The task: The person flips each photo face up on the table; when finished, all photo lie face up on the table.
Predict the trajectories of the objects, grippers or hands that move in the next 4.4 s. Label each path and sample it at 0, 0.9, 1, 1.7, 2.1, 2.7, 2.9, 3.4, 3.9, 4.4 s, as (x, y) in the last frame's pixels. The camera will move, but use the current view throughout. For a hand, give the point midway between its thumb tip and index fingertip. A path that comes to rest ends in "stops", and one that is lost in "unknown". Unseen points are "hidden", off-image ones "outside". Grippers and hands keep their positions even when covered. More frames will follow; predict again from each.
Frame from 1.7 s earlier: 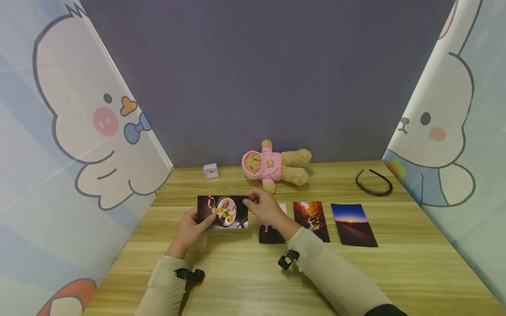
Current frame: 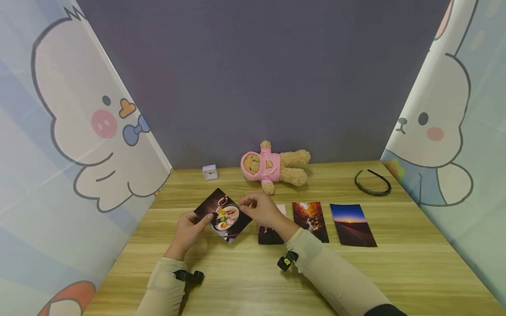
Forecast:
left hand: (206, 223) (206, 220) (206, 217) (203, 209) (203, 210) (203, 214) (204, 215) (206, 220) (206, 222) (206, 225)
right hand: (237, 210) (237, 211) (237, 211) (236, 211) (236, 209) (235, 212) (236, 213) (236, 217) (235, 220) (235, 224)

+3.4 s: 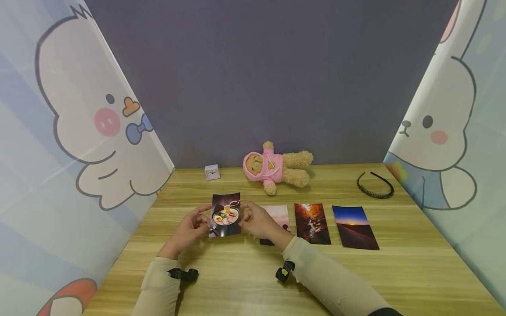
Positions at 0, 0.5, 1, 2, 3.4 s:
ramen bowl photo: (225, 215) (225, 217) (226, 220) (226, 224) (226, 226)
left hand: (207, 219) (208, 222) (207, 225) (209, 229) (208, 229)
right hand: (238, 217) (236, 220) (236, 224) (237, 231) (239, 231)

